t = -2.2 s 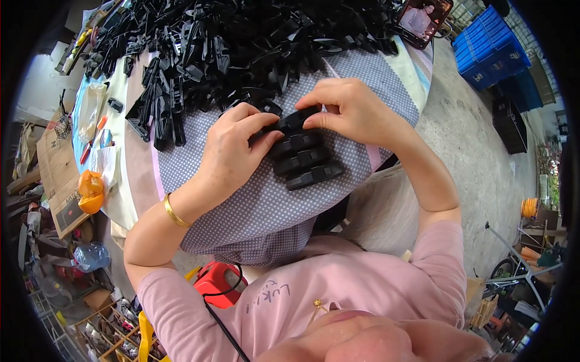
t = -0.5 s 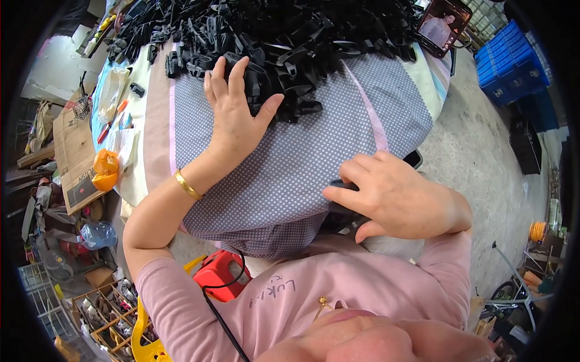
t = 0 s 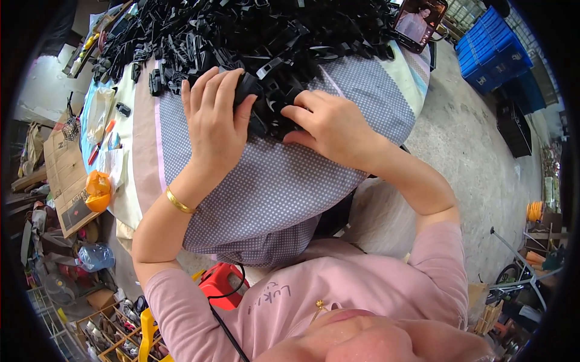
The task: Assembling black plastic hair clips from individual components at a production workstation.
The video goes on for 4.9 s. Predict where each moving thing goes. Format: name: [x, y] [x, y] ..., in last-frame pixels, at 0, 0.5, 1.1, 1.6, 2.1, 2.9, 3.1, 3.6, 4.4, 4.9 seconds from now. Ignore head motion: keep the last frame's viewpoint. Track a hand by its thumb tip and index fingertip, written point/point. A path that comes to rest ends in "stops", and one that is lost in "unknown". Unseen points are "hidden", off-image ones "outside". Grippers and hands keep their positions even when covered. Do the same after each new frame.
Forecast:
black hair clip: [247, 89] [292, 152] [282, 155] [288, 157] [291, 158] [299, 196] stops
black hair clip: hidden hidden hidden hidden hidden [233, 99] [240, 90] [287, 152] [295, 152] [307, 166]
small black clip lever: [292, 98] [333, 115] [321, 145] [311, 153] hidden hidden hidden hidden hidden hidden
small black clip lever: hidden hidden hidden hidden hidden [308, 104] [318, 122] [315, 145] hidden hidden
left hand: [249, 99]/[240, 72] [289, 172]/[291, 137] [285, 174]/[293, 152] [285, 170]/[280, 151] [286, 171]/[279, 158] [231, 106]/[227, 89] [227, 100]/[228, 85] [278, 163]/[276, 145] [285, 162]/[282, 151] [246, 138]/[251, 112]
right hand: [293, 138]/[290, 114] [334, 119]/[328, 110] [326, 152]/[313, 133] [322, 162]/[313, 143] [310, 162]/[300, 144] [314, 113]/[309, 97] [324, 130]/[320, 115] [325, 153]/[318, 136] [316, 156]/[307, 138] [286, 135]/[280, 115]

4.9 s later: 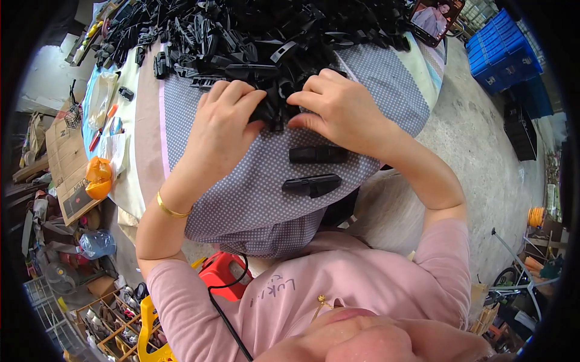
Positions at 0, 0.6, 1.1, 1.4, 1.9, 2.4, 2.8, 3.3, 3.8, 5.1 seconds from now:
black hair clip: [263, 110] [297, 143] [271, 136] [298, 135] [304, 140] [310, 155] stops
black hair clip: hidden hidden hidden hidden hidden [225, 112] [275, 125] [282, 134] [295, 132] [305, 146]
small black clip lever: hidden [323, 102] [336, 117] [335, 111] hidden hidden hidden hidden hidden hidden
small black clip lever: hidden hidden hidden [294, 115] [294, 115] [294, 115] [324, 111] [352, 117] [322, 125] hidden
left hand: [255, 123]/[261, 96] [279, 149]/[300, 133] [273, 151]/[277, 133] [278, 146]/[288, 139] [289, 149]/[282, 140] [222, 122]/[222, 101] [272, 142]/[267, 131] [270, 149]/[268, 130] [281, 144]/[277, 129] [258, 136]/[256, 119]
right hand: [297, 121]/[292, 100] [323, 107]/[318, 93] [343, 126]/[334, 108] [342, 126]/[335, 104] [324, 144]/[313, 128] [305, 135]/[298, 108] [326, 119]/[315, 98] [356, 125]/[354, 108] [334, 132]/[326, 115] [338, 101]/[337, 80]

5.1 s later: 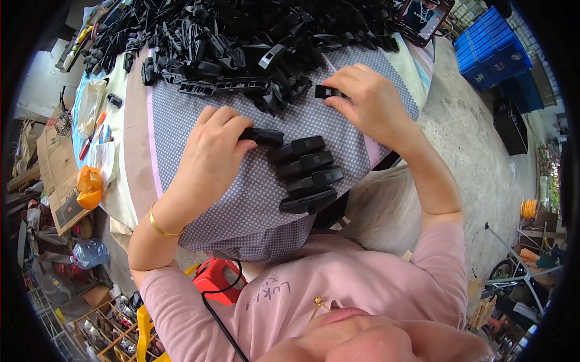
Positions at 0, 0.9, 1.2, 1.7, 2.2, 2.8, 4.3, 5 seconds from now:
black hair clip: [261, 137] [285, 132] [288, 133] [298, 142] stops
black hair clip: hidden hidden hidden hidden [261, 73] [282, 126] hidden hidden
black hair clip: hidden hidden hidden hidden hidden hidden [206, 89] [263, 117]
small black clip lever: [328, 91] [301, 123] [316, 123] hidden hidden hidden hidden hidden
small black clip lever: hidden hidden hidden hidden [316, 90] [310, 114] [290, 128] [290, 128]
small black clip lever: hidden hidden hidden hidden hidden hidden [305, 91] [309, 114]
left hand: [248, 141]/[246, 125] [271, 144]/[266, 133] [271, 143]/[269, 132] [266, 124]/[258, 106] [235, 103]/[235, 74] [266, 139]/[269, 120] [201, 97]/[202, 79] [250, 135]/[254, 107]
right hand: [328, 104]/[327, 83] [307, 133]/[302, 117] [325, 131]/[319, 114] [324, 143]/[316, 130] [312, 105]/[301, 86] [316, 124]/[308, 103] [314, 95]/[307, 82] [315, 131]/[305, 110]

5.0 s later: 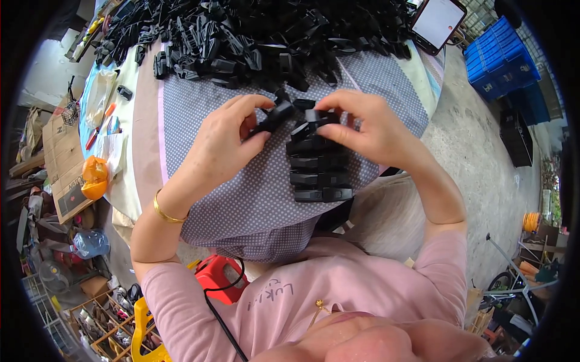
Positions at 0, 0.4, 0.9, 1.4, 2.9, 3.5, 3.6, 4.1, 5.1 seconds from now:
black hair clip: [323, 195] [323, 195] [326, 218] hidden hidden hidden hidden hidden hidden
black hair clip: [320, 179] [320, 179] [323, 197] [325, 201] hidden hidden hidden hidden hidden
black hair clip: [319, 163] [319, 163] [327, 182] [329, 185] hidden hidden hidden hidden hidden
black hair clip: [315, 147] [315, 147] [320, 167] [332, 196] stops
black hair clip: [275, 118] [257, 141] [274, 131] [288, 135] [303, 199] stops
black hair clip: hidden hidden hidden hidden [239, 74] [287, 143] [290, 145] [296, 146] [312, 175]
black hair clip: hidden hidden hidden hidden hidden [184, 113] [184, 113] [184, 113] [292, 135]
small black clip lever: [321, 117] [310, 133] [318, 156] [317, 126] hidden hidden hidden hidden hidden
small black clip lever: hidden hidden hidden hidden hidden [303, 100] [303, 100] [303, 100] [321, 100]
left hand: [261, 135]/[267, 106] [245, 145]/[262, 123] [265, 141]/[260, 126] [277, 146]/[274, 132] [229, 93]/[218, 90] [267, 139]/[280, 122] [271, 143]/[282, 125] [283, 155]/[278, 143] [280, 152]/[275, 142]
right hand: [326, 134]/[317, 112] [314, 148]/[311, 129] [328, 170]/[320, 152] [327, 136]/[318, 118] [335, 136]/[328, 117] [326, 144]/[320, 124] [325, 143]/[319, 123] [319, 150]/[310, 134] [320, 114]/[310, 92]

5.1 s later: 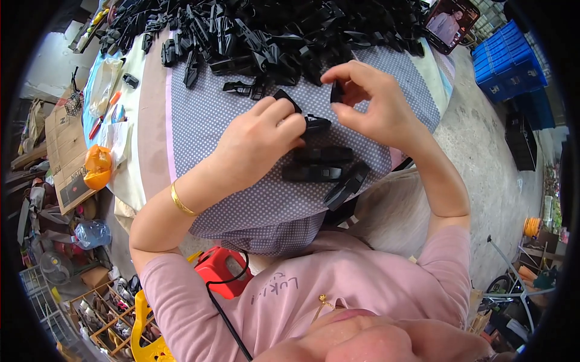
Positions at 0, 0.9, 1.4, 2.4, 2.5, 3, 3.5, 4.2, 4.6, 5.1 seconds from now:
black hair clip: [308, 125] [309, 139] [311, 151] stops
black hair clip: [191, 71] [191, 71] [186, 64] [284, 112] [285, 113] [296, 113] [303, 133] stops
black hair clip: hidden hidden hidden hidden hidden hidden [222, 42] [266, 110] [288, 102] [256, 109]
small black clip lever: [337, 91] [320, 136] hidden hidden hidden hidden hidden hidden hidden hidden
small black clip lever: [285, 99] [285, 99] [287, 103] [312, 95] [312, 104] hidden hidden hidden hidden hidden
small black clip lever: hidden hidden hidden hidden hidden hidden hidden [267, 70] [314, 95] [274, 101]
left hand: [294, 143]/[289, 132] [295, 148]/[286, 137] [198, 67]/[183, 53] [272, 125]/[275, 106] [279, 125]/[282, 104] [283, 125]/[278, 112] [230, 53]/[223, 38] [239, 113]/[238, 97] [285, 123]/[283, 92] [245, 113]/[244, 106]
right hand: [335, 106]/[326, 83] [329, 143]/[319, 126] [302, 124]/[287, 97] [315, 107]/[312, 87] [319, 112]/[314, 92] [314, 118]/[306, 99] [257, 98]/[249, 86] [276, 73]/[263, 66] [268, 54]/[254, 49] [277, 109]/[264, 94]

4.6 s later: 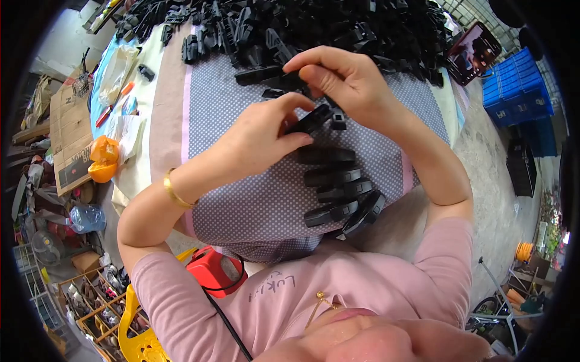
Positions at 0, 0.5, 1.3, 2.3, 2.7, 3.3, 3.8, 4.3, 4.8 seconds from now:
black hair clip: [310, 121] [279, 125] [282, 130] [295, 147] stops
black hair clip: [259, 75] [259, 75] [259, 75] [260, 87] [273, 136] [258, 128] [271, 123] [298, 136] [297, 140]
small black clip lever: [337, 118] [296, 118] [304, 124] hidden hidden hidden hidden hidden hidden
small black clip lever: hidden hidden hidden [320, 75] [287, 133] [293, 115] [298, 119] hidden hidden
left hand: [306, 142]/[306, 109] [268, 128]/[265, 119] [265, 141]/[261, 131] [244, 102]/[238, 97] [275, 155]/[261, 147] [243, 127]/[256, 108] [261, 134]/[256, 118] [286, 148]/[279, 133] [256, 76]/[268, 68]
right hand: [300, 73]/[286, 64] [299, 127]/[288, 110] [307, 135]/[294, 119] [322, 77]/[320, 64] [293, 132]/[285, 123] [300, 124]/[293, 106] [310, 126]/[301, 111] [301, 114]/[297, 91] [301, 112]/[282, 94]

